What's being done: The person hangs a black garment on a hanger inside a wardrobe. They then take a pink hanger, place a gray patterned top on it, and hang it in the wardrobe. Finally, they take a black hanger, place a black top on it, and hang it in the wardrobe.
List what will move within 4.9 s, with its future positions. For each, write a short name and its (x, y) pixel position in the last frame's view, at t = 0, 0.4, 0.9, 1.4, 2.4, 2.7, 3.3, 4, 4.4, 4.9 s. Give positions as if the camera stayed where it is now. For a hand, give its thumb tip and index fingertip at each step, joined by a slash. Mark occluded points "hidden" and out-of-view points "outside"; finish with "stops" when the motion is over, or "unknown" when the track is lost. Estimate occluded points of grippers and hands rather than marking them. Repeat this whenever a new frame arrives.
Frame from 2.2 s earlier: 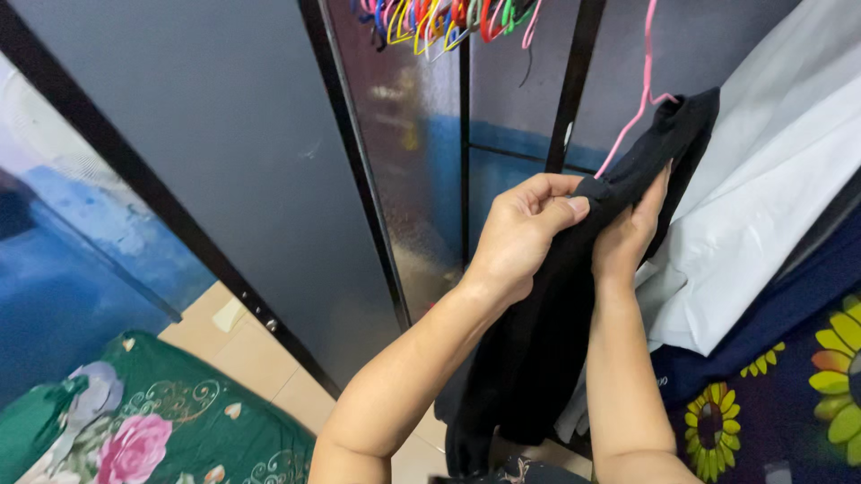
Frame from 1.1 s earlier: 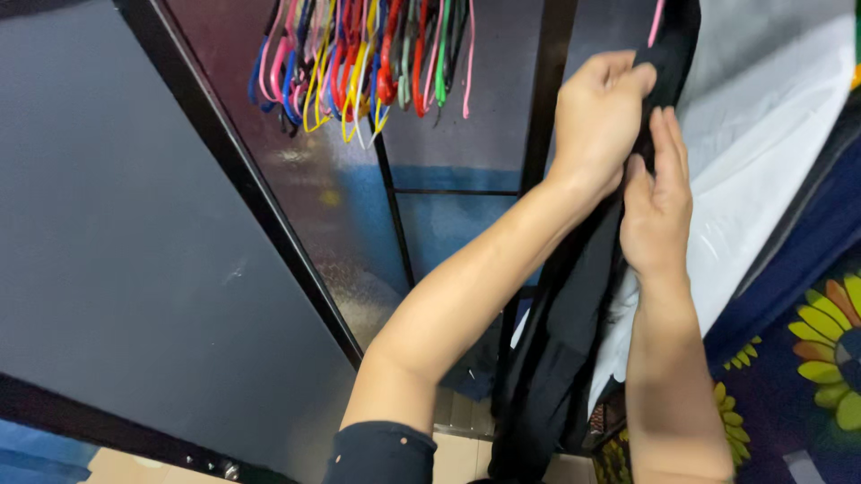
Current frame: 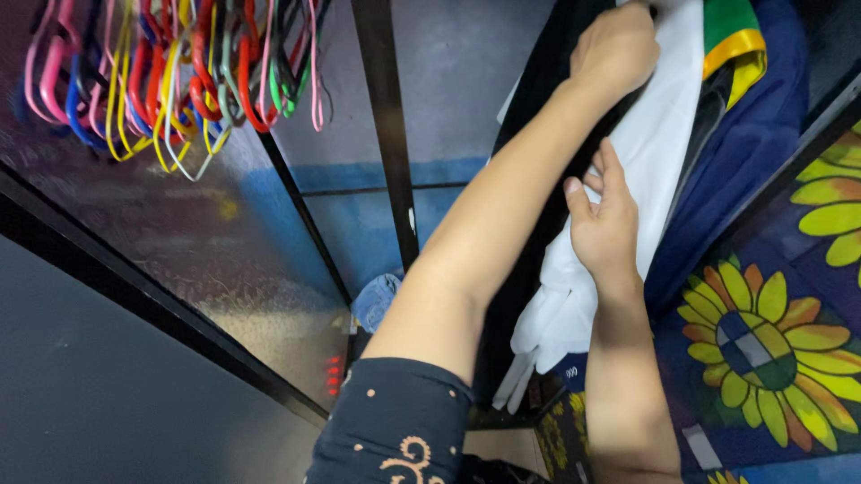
black garment: (527, 255) (518, 257) (566, 183) (590, 215) (589, 206) (582, 191) (575, 210) (571, 194) (572, 192) (584, 194)
white shirt: (652, 155) (616, 176) (647, 189) (658, 175) (667, 175) (669, 158) (646, 169) (627, 163) (647, 164) (670, 158)
left hand: (639, 38)/(642, 29) (593, 102)/(595, 51) (575, 250)/(581, 211) (672, 51)/(657, 63) (547, 155)/(554, 156) (547, 152)/(556, 156) (564, 159)/(578, 162) (553, 158)/(569, 160) (608, 31)/(590, 21) outside
right hand: (572, 183)/(607, 140) (621, 184)/(660, 153) (628, 223)/(637, 207) (622, 242)/(622, 242) (620, 248)/(628, 231) (614, 247)/(619, 235) (589, 244)/(597, 229) (575, 252)/(583, 228) (591, 239)/(592, 234) (635, 236)/(658, 218)

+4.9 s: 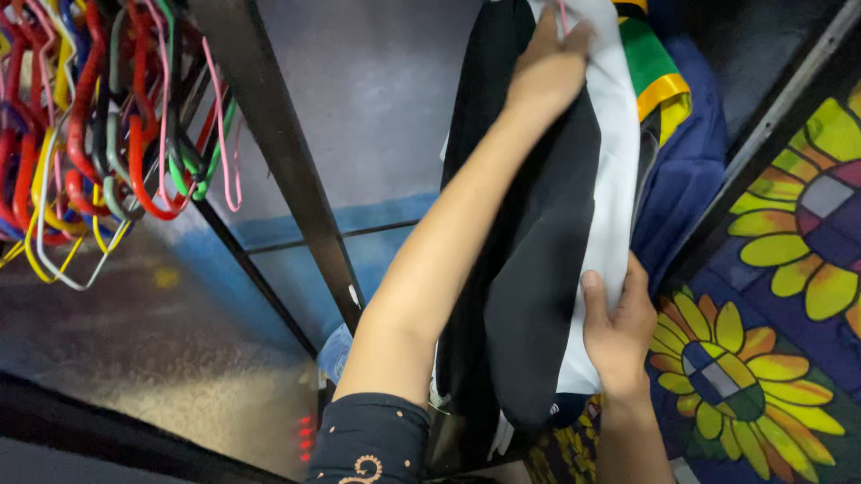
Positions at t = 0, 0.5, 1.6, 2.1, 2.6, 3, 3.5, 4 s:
black garment: (535, 235) (541, 294) (396, 257) stops
pink hanger: (562, 16) (563, 34) stops
white shirt: (613, 202) (618, 206) (606, 235) stops
pink wire hanger: (219, 114) (219, 114) (219, 114) (219, 114) (219, 114) (235, 99) (299, 97) (424, 99)
bunch of colorful hangers: (87, 148) (87, 148) (87, 148) (87, 148) (20, 140) (16, 143) (20, 148) hidden
left hand: (590, 24)/outside (623, 116)/(597, 58) (343, 263)/(312, 218) (171, 172)/(158, 142) (135, 2)/(135, 17) (146, 6)/(137, 11) (207, 27)/(177, 16) unknown
right hand: (592, 276)/(611, 254) (593, 283)/(623, 249) (216, 91)/(216, 100) (219, 64)/(216, 87) (203, 51)/(204, 80) (210, 62)/(212, 71) (292, 51)/(290, 47) (420, 42)/(405, 39)

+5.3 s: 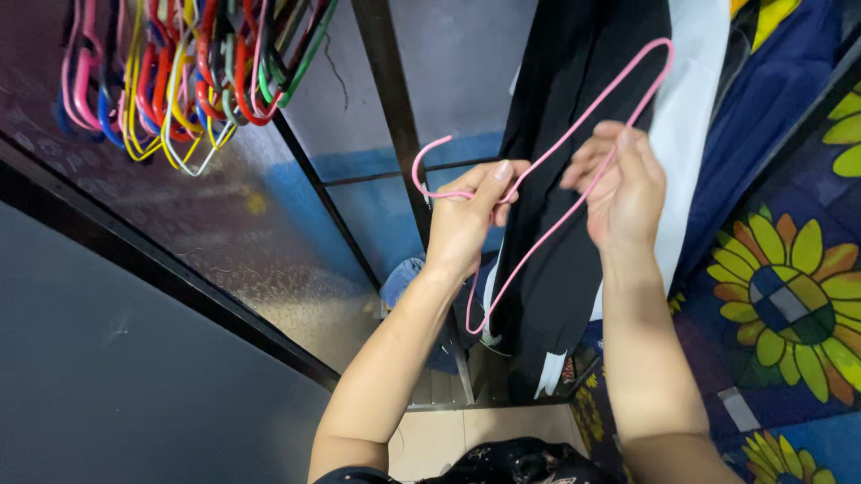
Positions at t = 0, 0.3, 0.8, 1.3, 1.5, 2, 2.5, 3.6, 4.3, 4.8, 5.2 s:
pink wire hanger: (545, 195) (550, 194) (515, 161) (535, 154) (561, 145) (525, 182) (543, 199) (482, 214) (464, 248) (555, 345) outside
left hand: (507, 166)/(526, 164) (516, 199)/(533, 196) (477, 173)/(493, 170) (502, 185)/(510, 170) (521, 215)/(519, 183) (483, 210)/(488, 239) (504, 229)/(505, 242) (468, 236)/(497, 235) (451, 256)/(485, 262) (515, 321)/(542, 317) outside
right hand: (633, 128)/(608, 128) (625, 129)/(603, 150) (607, 127)/(563, 144) (605, 131)/(587, 148) (624, 124)/(602, 136) (700, 124)/(647, 108) (730, 129)/(672, 106) (636, 124)/(595, 135) (690, 153)/(640, 139) (806, 365)/(765, 324) outside

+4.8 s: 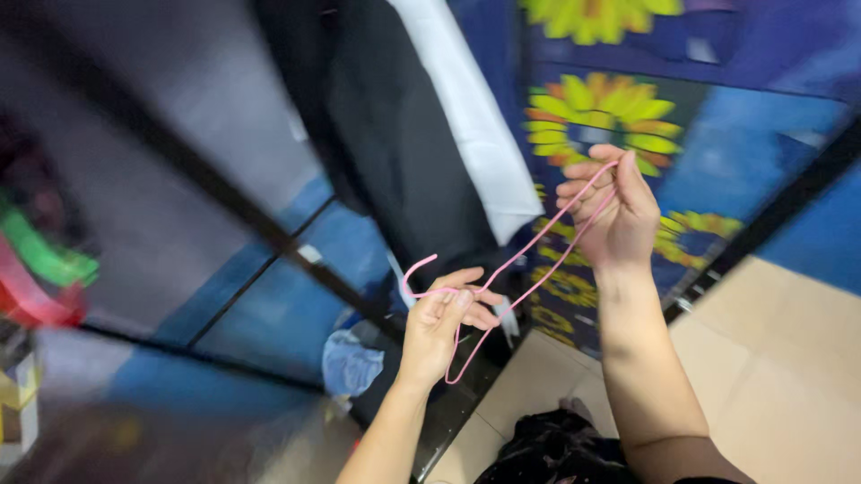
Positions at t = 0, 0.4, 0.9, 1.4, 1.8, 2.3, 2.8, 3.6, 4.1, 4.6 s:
pink wire hanger: (509, 280) (748, 314) outside outside outside outside outside hidden hidden hidden
left hand: (466, 292)/(480, 273) (656, 298)/(673, 297) outside outside outside outside outside unknown
right hand: (638, 157)/(600, 152) outside outside outside outside unknown

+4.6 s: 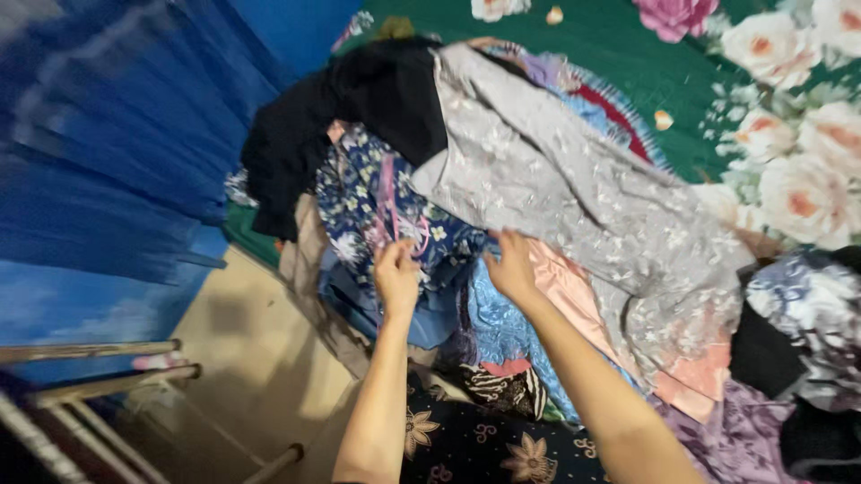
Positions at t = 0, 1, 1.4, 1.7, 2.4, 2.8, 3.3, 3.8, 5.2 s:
pink wire hanger: (390, 215) (437, 216) (430, 240) (383, 231) (392, 244) (399, 226) (406, 233) (484, 259) (513, 255)
gray patterned top: (579, 188) (589, 266) (632, 274) (560, 254) (565, 247) (581, 276) (577, 272) (572, 264) (590, 278)
left hand: (405, 250)/(409, 244) (477, 238)/(475, 217) (469, 258)/(471, 249) (436, 249)/(431, 235) (433, 245)/(431, 235) (416, 238)/(412, 230) (463, 242)/(440, 223) (484, 283)/(485, 276) (527, 273)/(531, 269)
right hand: (486, 254)/(494, 230) (622, 330)/(616, 314) (667, 329)/(672, 311) (652, 267)/(664, 253) (554, 285)/(557, 277) (611, 299)/(616, 294) (558, 290)/(564, 283) (566, 255)/(582, 253) (618, 295)/(651, 281)

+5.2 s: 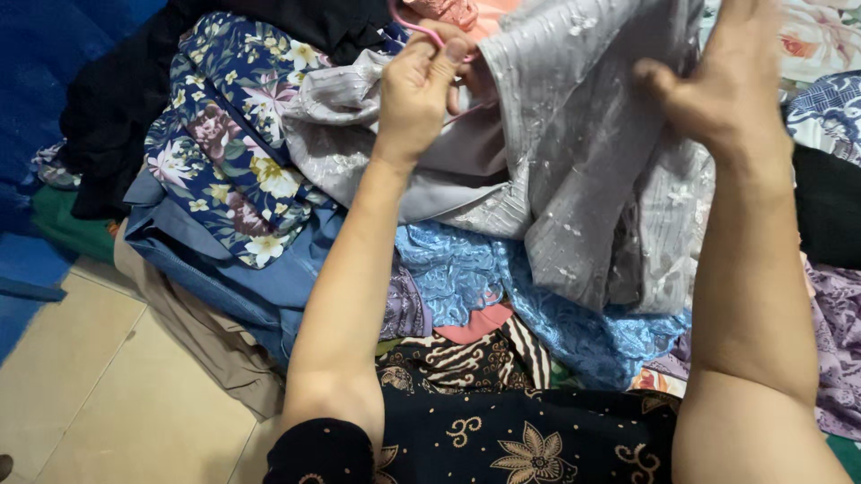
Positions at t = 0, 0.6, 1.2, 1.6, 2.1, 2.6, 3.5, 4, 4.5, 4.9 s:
pink wire hanger: (430, 38) (507, 84) (482, 56) (445, 57) (477, 59) (454, 54) (377, 69) stops
gray patterned top: (579, 155) (593, 168) (572, 172) (568, 168) (573, 166) (555, 168) (527, 110) (539, 106) (529, 112) (524, 107)
left hand: (460, 43)/(469, 50) (400, 86)/(384, 40) (337, 49)/(331, 42) (303, 44)/(303, 37) (394, 79)/(402, 39) (346, 29)/(334, 42) (482, 152)/(468, 143) (495, 167)/(488, 164) (497, 171)/(501, 156) (503, 167)/(502, 153)
right hand: (646, 62)/outside (677, 50)/(676, 41) (720, 23)/(699, 31) (700, 39)/(689, 49) (649, 43)/(645, 45) unknown

